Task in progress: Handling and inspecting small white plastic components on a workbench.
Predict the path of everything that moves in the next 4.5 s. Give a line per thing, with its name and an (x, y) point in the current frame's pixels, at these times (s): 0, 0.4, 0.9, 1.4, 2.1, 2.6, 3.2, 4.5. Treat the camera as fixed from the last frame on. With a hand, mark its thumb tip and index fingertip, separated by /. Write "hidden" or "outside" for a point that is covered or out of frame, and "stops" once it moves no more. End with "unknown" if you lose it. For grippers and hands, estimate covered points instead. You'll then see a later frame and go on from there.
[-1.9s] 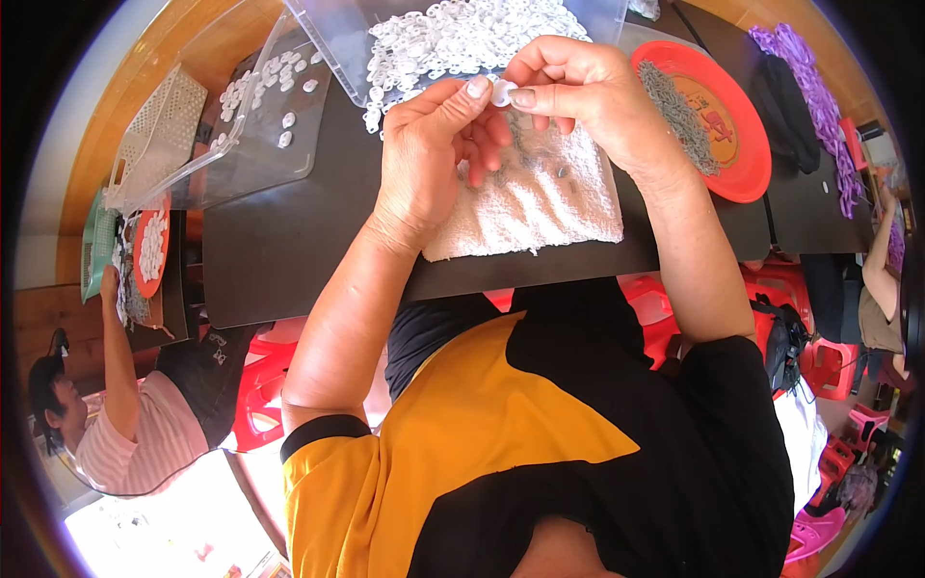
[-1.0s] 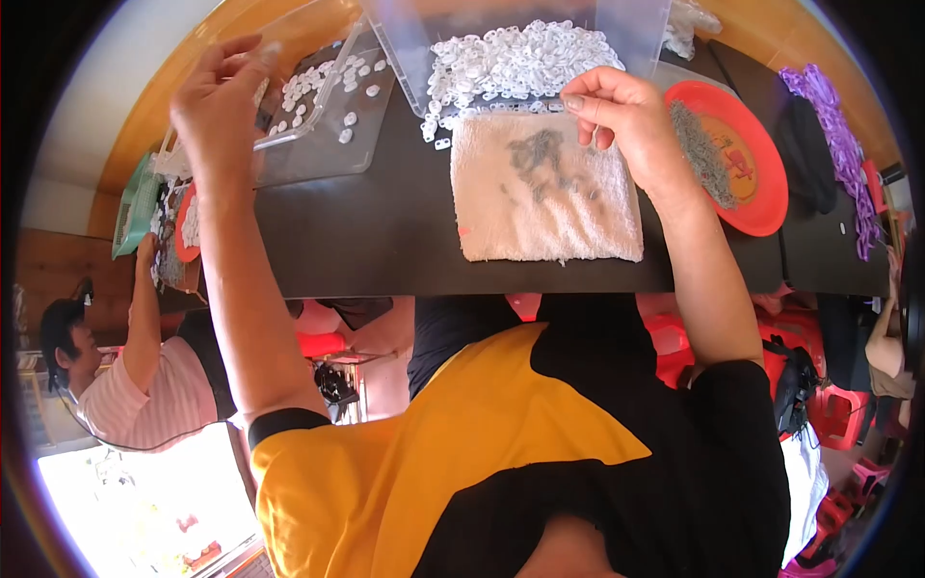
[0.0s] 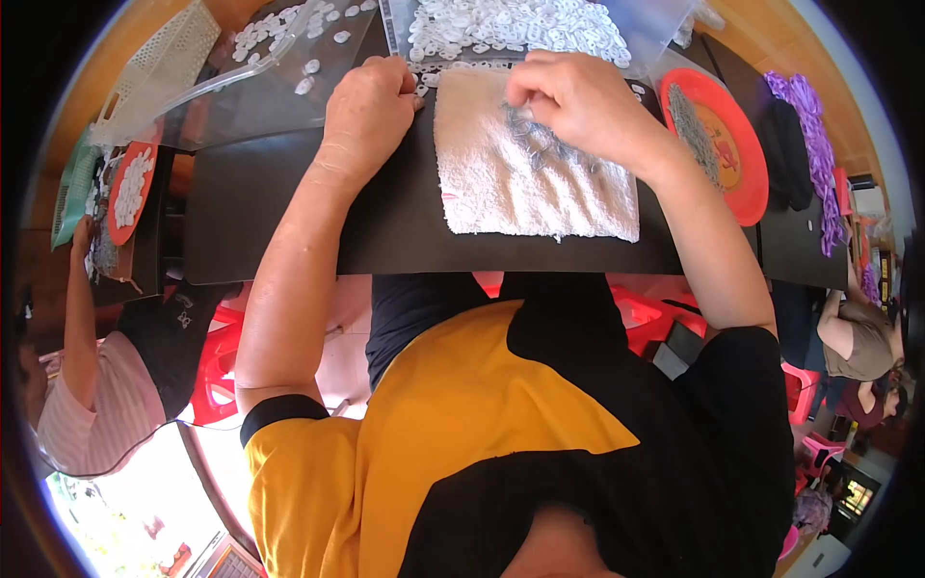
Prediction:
small white plastic part: hidden hidden hidden hidden (446, 85) (528, 107) (525, 93) (535, 78)
left hand: (410, 98)/(402, 84) (407, 109)/(397, 94) (429, 101)/(420, 92) (421, 101)/(416, 91) (452, 95)/(446, 83) (518, 99)/(515, 116) (509, 84)/(513, 107) (550, 113)/(536, 69)
right hand: (543, 103)/(525, 100) (514, 144)/(504, 150) (511, 132)/(505, 133) (542, 101)/(537, 98) (559, 92)/(548, 79) (551, 107)/(530, 74) (550, 98)/(552, 97) (557, 88)/(554, 77)

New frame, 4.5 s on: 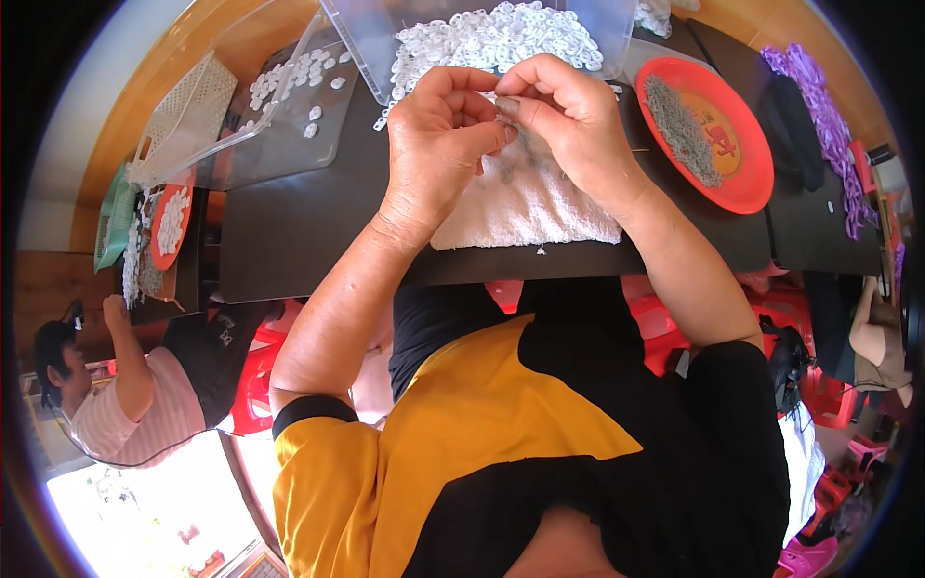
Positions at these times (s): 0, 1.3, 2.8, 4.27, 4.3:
left hand: (510, 129)/(493, 89) (488, 98)/(489, 98) (494, 103)/(493, 106) (488, 94)/(491, 104) (487, 94)/(490, 104)
right hand: (513, 103)/(508, 94) (518, 97)/(515, 92) (516, 102)/(515, 101) (526, 49)/(524, 43) (527, 50)/(525, 47)

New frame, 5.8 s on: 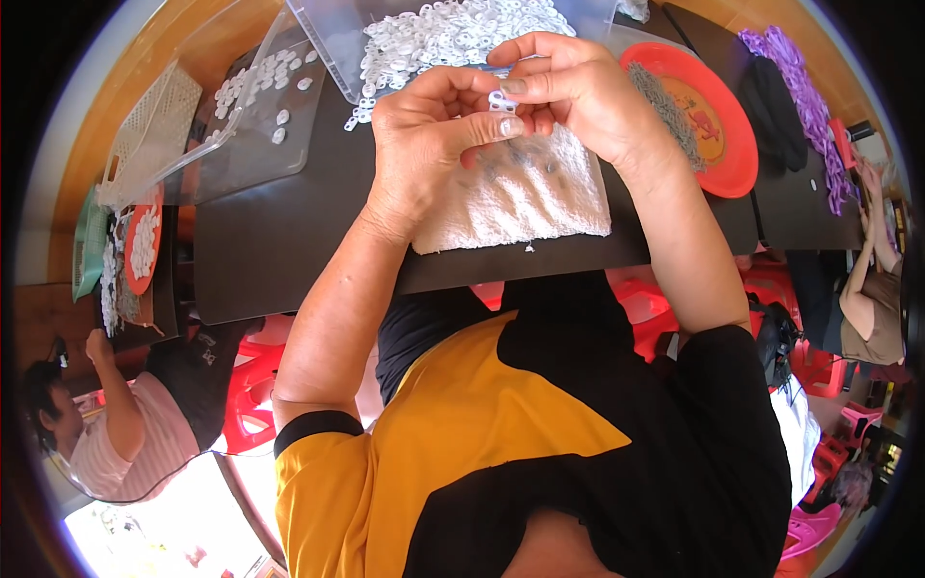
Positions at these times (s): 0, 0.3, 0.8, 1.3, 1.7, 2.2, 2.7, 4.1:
small white plastic part: (502, 98) (500, 100) (494, 106) (482, 110) hidden hidden hidden hidden
left hand: (509, 114)/(497, 89) (509, 120)/(493, 87) (513, 124)/(492, 97) (504, 123)/(484, 103) (154, 43)/(140, 48) (536, 155)/(531, 147) (536, 185)/(539, 180) (448, 39)/(442, 34)
right hand: (511, 80)/(496, 69) (506, 82)/(514, 104) (499, 92)/(518, 121) (491, 96)/(503, 126) (542, 37)/(543, 51) (546, 33)/(549, 35) (551, 28)/(556, 27) (510, 82)/(515, 87)

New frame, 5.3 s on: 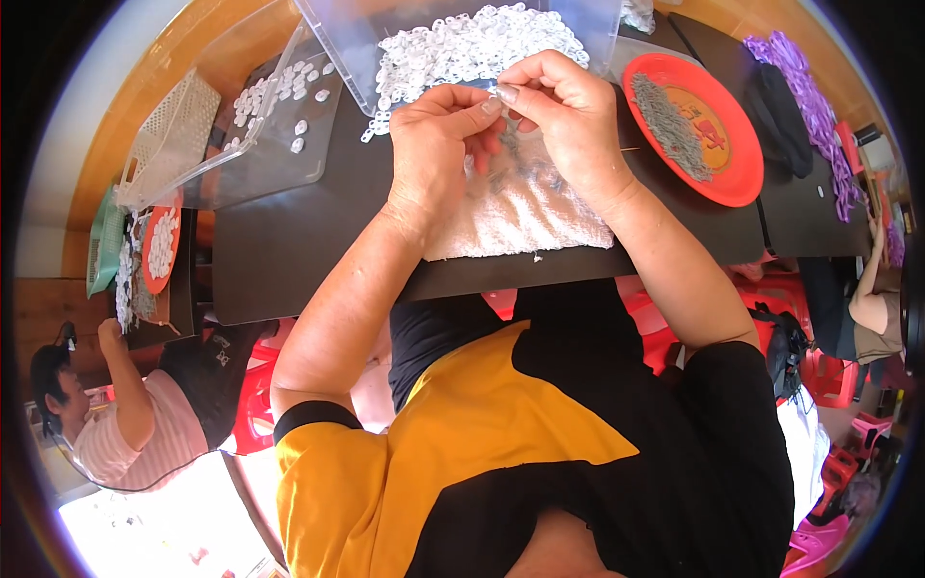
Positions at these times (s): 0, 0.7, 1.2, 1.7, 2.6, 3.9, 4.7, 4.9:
left hand: (496, 103)/(494, 105) (476, 96)/(480, 94) (482, 100)/(482, 95) (480, 100)/(479, 95) (484, 99)/(485, 97) (480, 102)/(481, 110) stops
right hand: (508, 92)/(506, 88) (501, 92)/(498, 91) (505, 96)/(503, 93) (504, 98)/(504, 94) (509, 99)/(508, 96) (511, 99)/(499, 90) (495, 105)/(499, 113) (493, 103)/(500, 120)

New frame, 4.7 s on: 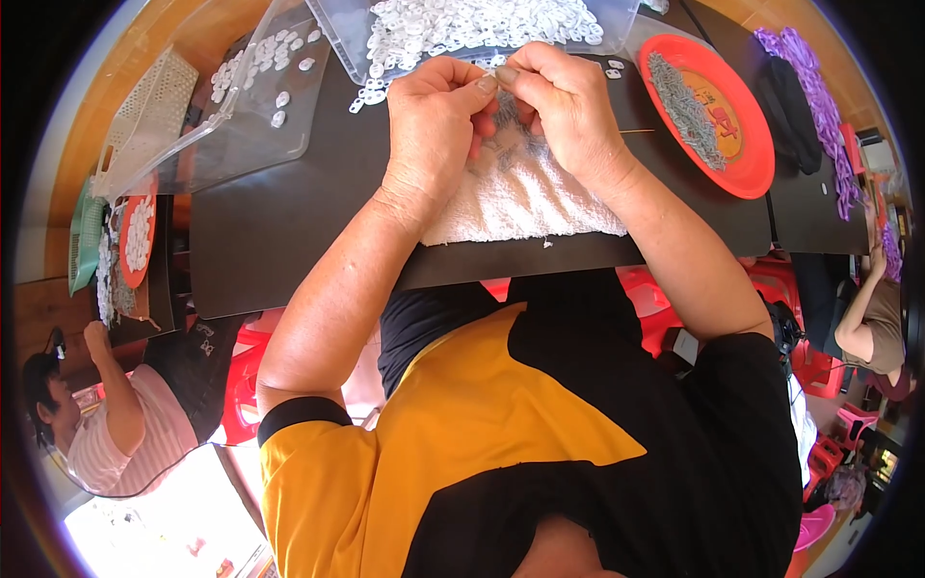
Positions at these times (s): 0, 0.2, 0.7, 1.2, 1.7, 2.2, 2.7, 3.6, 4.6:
small white plastic part: hidden hidden hidden hidden hidden (407, 8) (518, 62) (538, 73) (553, 76)
left hand: (491, 80)/(494, 89) (488, 75)/(490, 83) (490, 76)/(491, 84) (499, 78)/(500, 86) (482, 70)/(484, 80) (478, 75)/(484, 84) (478, 72)/(484, 82) (479, 71)/(483, 79) (473, 67)/(477, 74)
right hand: (504, 74)/(506, 83) (500, 72)/(507, 91) (525, 70)/(506, 50) (517, 81)/(503, 59) (474, 16)/(469, 12) (422, 8)/(422, 0) (530, 69)/(519, 57) (560, 77)/(546, 68) (564, 70)/(559, 68)

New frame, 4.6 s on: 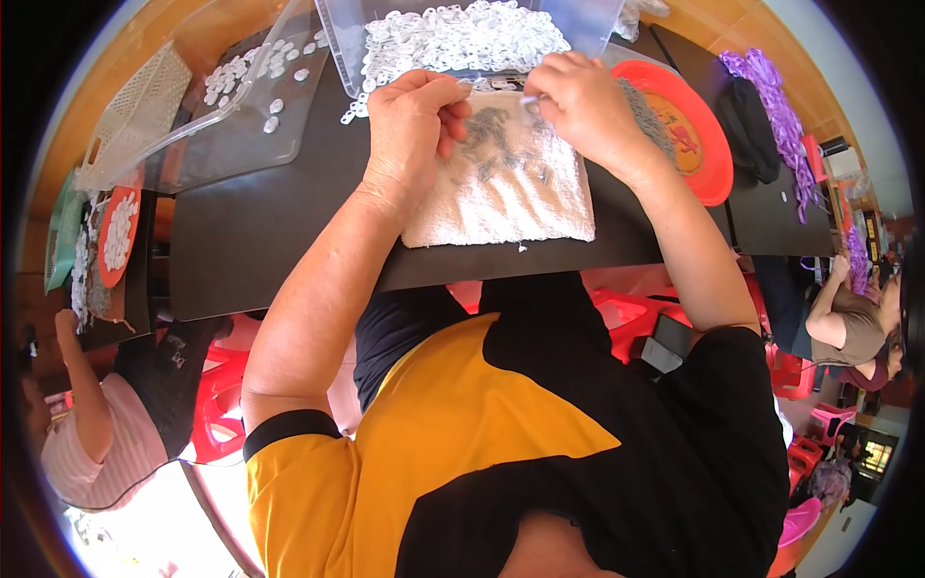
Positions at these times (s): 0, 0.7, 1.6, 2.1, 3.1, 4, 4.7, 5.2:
small white plastic part: (467, 85) (461, 76) (464, 81) (468, 84) (492, 100) (492, 100) (487, 87) (484, 87)
small white plastic part: (529, 98) (499, 84) (478, 74) (478, 72) (492, 92) (490, 94) (488, 82) (486, 82)
left hand: (460, 87)/(463, 94) (460, 79)/(459, 86) (460, 83)/(460, 88) (462, 85)/(460, 90) (505, 114)/(490, 82) (514, 116)/(491, 88) (486, 97)/(479, 98) (482, 95)/(482, 101)
right hand: (539, 93)/(535, 92) (506, 82)/(506, 86) (489, 75)/(486, 82) (493, 74)/(486, 80) (509, 83)/(502, 106) (510, 82)/(496, 101) (507, 79)/(498, 82) (500, 86)/(492, 88)

